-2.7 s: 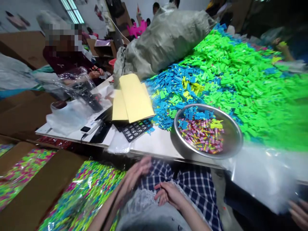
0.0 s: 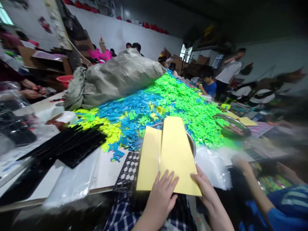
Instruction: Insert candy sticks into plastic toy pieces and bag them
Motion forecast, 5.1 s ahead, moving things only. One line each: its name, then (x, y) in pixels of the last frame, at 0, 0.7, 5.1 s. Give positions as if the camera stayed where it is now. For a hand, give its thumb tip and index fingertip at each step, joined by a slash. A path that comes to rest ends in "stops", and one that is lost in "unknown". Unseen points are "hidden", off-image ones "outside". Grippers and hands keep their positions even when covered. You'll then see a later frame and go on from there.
full pink sticker sheet with yellow backing: (150, 158) (153, 156) (155, 98)
partly used pink sticker sheet with yellow backing: (178, 156) (178, 152) (199, 147)
left hand: (173, 196)/(181, 179) (163, 178)/(173, 163) (149, 117)/(161, 122)
right hand: (191, 173)/(187, 160) (197, 164)/(194, 156) (217, 163)/(216, 160)

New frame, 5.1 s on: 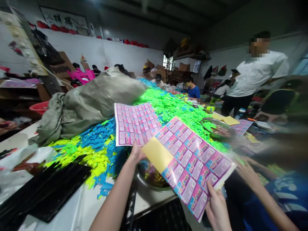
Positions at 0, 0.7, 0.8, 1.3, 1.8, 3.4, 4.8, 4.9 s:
full pink sticker sheet with yellow backing: (137, 124) (142, 133) stops
partly used pink sticker sheet with yellow backing: (189, 164) (185, 169) (195, 174) (176, 185) (168, 163) (175, 168) (175, 172) (175, 172)
small pink label sticker: hidden hidden hidden hidden hidden (179, 176) outside outside
left hand: (136, 140)/(150, 143) (146, 172)/(149, 167) (150, 191)/(157, 186) (146, 181)/(144, 169) (143, 175)/(139, 164) (157, 213)/(164, 189) outside outside
right hand: (207, 180)/(207, 175) (211, 177)/(213, 174) (217, 172)/(219, 171) (222, 167)/(221, 163) (211, 172)/(221, 162) (182, 169)/(182, 171) (134, 214)/(129, 211) (130, 222)/(127, 209)

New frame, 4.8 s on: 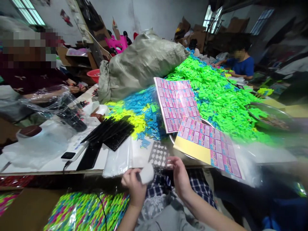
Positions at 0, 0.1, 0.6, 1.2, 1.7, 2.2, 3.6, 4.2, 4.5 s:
small pink label sticker: (146, 173) (142, 168) (154, 164) (156, 162) (158, 158) (158, 157) (159, 158) (157, 158) (156, 158)
left hand: (142, 175)/(140, 171) (135, 171)/(137, 169) (151, 163)/(153, 166) (152, 163)/(152, 169) (155, 160)/(155, 167) (156, 158)/(154, 163) (157, 160)/(159, 151) (155, 164)/(158, 154) (157, 162)/(158, 152)
right hand: (173, 162)/(168, 159) (167, 166)/(164, 158) (162, 162)/(162, 157) (163, 157)/(162, 159) (163, 151)/(164, 153) (162, 149)/(163, 151) (161, 152)/(162, 146) (160, 160)/(158, 151) (158, 161)/(156, 151)

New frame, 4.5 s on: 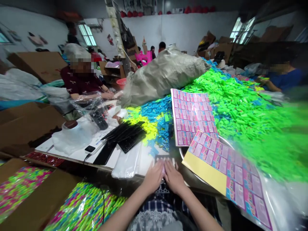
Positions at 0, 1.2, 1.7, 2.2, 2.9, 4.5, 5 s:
partly used pink sticker sheet with yellow backing: (222, 172) (221, 169) (222, 166) (222, 169) (219, 167) (224, 173) (221, 176)
right hand: (165, 172)/(163, 162) (226, 198)/(225, 185) (219, 190)/(218, 178) (219, 193)/(218, 179) (217, 191)/(217, 178) (192, 170)/(192, 168) (197, 165)/(195, 166)

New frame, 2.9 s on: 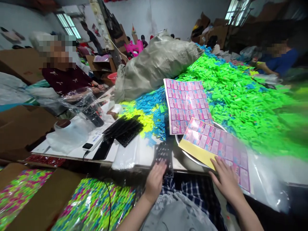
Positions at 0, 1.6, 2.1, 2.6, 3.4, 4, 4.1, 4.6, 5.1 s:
partly used pink sticker sheet with yellow backing: (213, 150) (214, 153) (213, 157) (211, 154) (223, 159) stops
small pink label sticker: hidden hidden hidden (207, 143) (203, 142) (164, 167) (161, 168) (163, 160) (163, 157)
right hand: (211, 171)/(211, 160) (187, 155)/(187, 154) (192, 151)/(190, 151) (217, 146)/(212, 136) (213, 149)/(206, 138) (169, 164)/(169, 162) (168, 164)/(167, 163) (167, 154)/(167, 154) (167, 151)/(167, 153)

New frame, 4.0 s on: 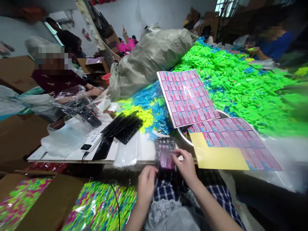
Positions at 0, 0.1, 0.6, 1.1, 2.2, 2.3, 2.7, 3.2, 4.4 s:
small pink label sticker: (167, 158) (165, 160) (166, 153) (165, 150) (167, 152) (167, 152) (167, 151) (166, 151) (168, 154)
left hand: (155, 168)/(158, 172) (157, 165)/(159, 172) (159, 154)/(160, 160) (161, 151)/(160, 156) (165, 151)/(167, 143) (165, 152)/(168, 143) (162, 155)/(166, 147) (156, 168)/(159, 169) (107, 154)/(106, 152)
right hand: (173, 155)/(173, 153) (171, 155)/(171, 154) (170, 145)/(170, 146) (170, 143)/(170, 145) (170, 144)/(171, 136) (169, 146)/(170, 137) (172, 154)/(170, 145) (160, 156)/(162, 144) unknown

